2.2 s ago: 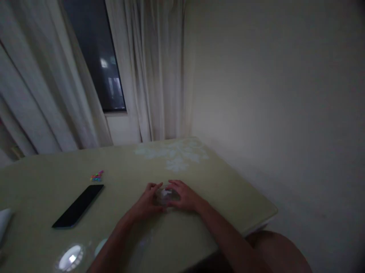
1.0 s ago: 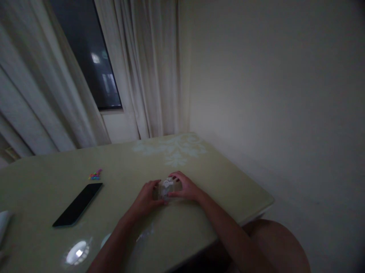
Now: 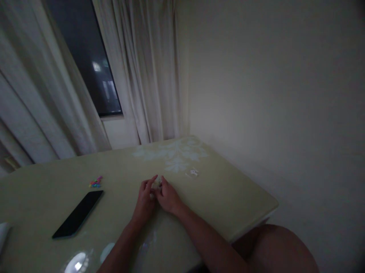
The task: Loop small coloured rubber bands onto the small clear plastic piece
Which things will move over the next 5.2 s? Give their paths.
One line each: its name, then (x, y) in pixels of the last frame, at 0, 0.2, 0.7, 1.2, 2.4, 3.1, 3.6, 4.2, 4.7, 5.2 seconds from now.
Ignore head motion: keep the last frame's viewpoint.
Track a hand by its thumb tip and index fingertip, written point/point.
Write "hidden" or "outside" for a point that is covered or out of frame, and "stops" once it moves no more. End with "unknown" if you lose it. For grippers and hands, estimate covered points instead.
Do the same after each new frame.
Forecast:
small clear plastic box: (157, 184) (157, 184) (161, 189) (159, 184) (168, 183) (167, 182) (168, 179) (130, 186) (136, 189) (143, 192)
pile of small coloured rubber bands: (157, 184) (157, 185) (160, 189) hidden hidden (146, 202) (163, 195) stops
left hand: (154, 194)/(157, 176) (153, 195)/(158, 177) (148, 191)/(155, 176) (159, 190)/(150, 173) (153, 185)/(151, 195) (143, 207)/(141, 193) (158, 191)/(157, 188) (124, 176)/(126, 178) (131, 178)/(132, 181) (138, 182)/(140, 186)
right hand: (153, 189)/(159, 175) (153, 194)/(159, 178) (157, 194)/(159, 186) (162, 177)/(160, 175) (169, 177)/(171, 173) (170, 176)/(171, 172) (171, 174)/(172, 171) (139, 226)/(135, 204) (156, 199)/(158, 193) (157, 197)/(157, 194)

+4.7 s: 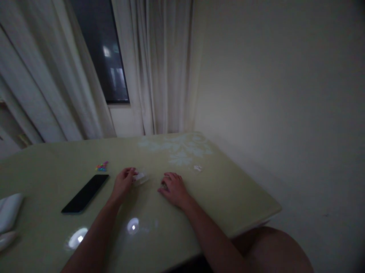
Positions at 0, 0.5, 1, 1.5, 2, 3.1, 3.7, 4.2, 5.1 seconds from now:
small clear plastic box: (140, 178) (147, 182) (152, 187) (153, 186) (156, 184) hidden (157, 186) stops
pile of small coloured rubber bands: (165, 186) (167, 185) (169, 183) (174, 184) (176, 187) stops
left hand: (136, 167)/(136, 170) (143, 171)/(143, 175) (147, 174)/(148, 178) (154, 194)/(155, 176) (158, 188)/(157, 173) (166, 187)/(172, 184) (165, 184)/(168, 180) stops
right hand: (158, 189)/(161, 184) (159, 188)/(159, 185) (166, 182)/(166, 179) (167, 190)/(167, 182) (175, 179)/(172, 177) (175, 187)/(174, 186) (175, 187)/(174, 185) (176, 185)/(174, 183) (175, 180)/(174, 182)

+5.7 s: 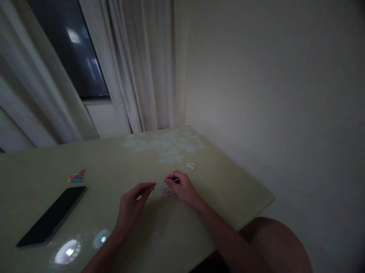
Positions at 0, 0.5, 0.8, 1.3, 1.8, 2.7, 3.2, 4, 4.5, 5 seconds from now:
bunch of light blue rubber bands: (153, 188) (154, 193) (153, 194) (156, 196) stops
left hand: (150, 188)/(154, 185) (153, 194)/(155, 193) (151, 195)/(156, 190) (151, 198)/(156, 194) (151, 199)/(158, 196) (151, 201)/(156, 195) (151, 199)/(156, 196) (152, 199)/(154, 195) (153, 201)/(155, 197) (153, 198)/(156, 193)
right hand: (165, 179)/(165, 181) (164, 183)/(164, 183) (161, 184)/(159, 184) (158, 193)/(155, 192) (157, 200)/(156, 195) (167, 191)/(168, 192) (169, 189)/(170, 191) (158, 187)/(158, 189) (162, 190)/(164, 190) (160, 187)/(162, 188)

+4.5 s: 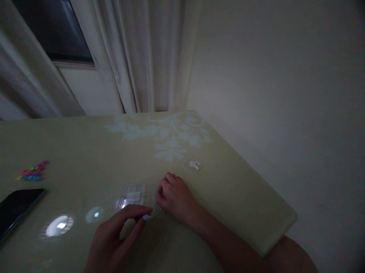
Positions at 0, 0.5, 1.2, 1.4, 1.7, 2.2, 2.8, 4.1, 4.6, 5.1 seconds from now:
left hand: (143, 220)/(147, 212) (143, 217)/(148, 210) (141, 220)/(145, 215) (143, 219)/(144, 213) (142, 220)/(149, 213) (142, 222)/(152, 218) (144, 222)/(152, 216) stops
right hand: (157, 193)/(160, 193) (155, 200)/(157, 199) (170, 191)/(169, 190) (177, 191)/(174, 191) (176, 195)/(176, 195) (159, 212)/(160, 210) (170, 182)/(169, 182) (156, 216)/(156, 213) (152, 223)/(152, 217) (175, 182)/(175, 180)

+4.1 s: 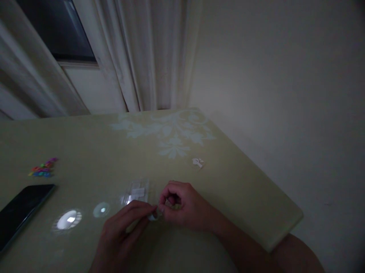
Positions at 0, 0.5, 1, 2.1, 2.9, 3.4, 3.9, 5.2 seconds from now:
right hand: (161, 212)/(160, 209) (157, 218)/(157, 213) (179, 179)/(178, 177) (159, 216)/(159, 213) (167, 195)/(166, 195) (168, 198)/(170, 198) (173, 187)/(172, 187) (155, 214)/(158, 212)

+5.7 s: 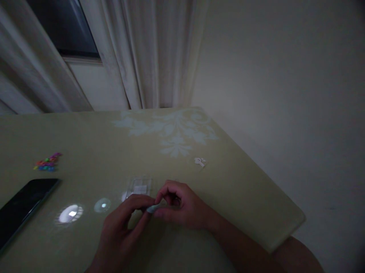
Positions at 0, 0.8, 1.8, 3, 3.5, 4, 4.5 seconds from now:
bunch of light blue rubber bands: (152, 209) (152, 207) (153, 205) (156, 201) (155, 203) (156, 203) (161, 189)
left hand: (148, 210)/(152, 205) (147, 209)/(152, 204) (147, 208)/(152, 202) (147, 208)/(155, 199) (151, 207)/(156, 199) (150, 208)/(157, 197) (144, 193)/(138, 173)
right hand: (153, 216)/(156, 205) (152, 218)/(155, 207) (155, 210)/(156, 207) (158, 204)/(159, 204) (154, 211)/(157, 203) (153, 210)/(156, 202) (159, 193)/(161, 192)

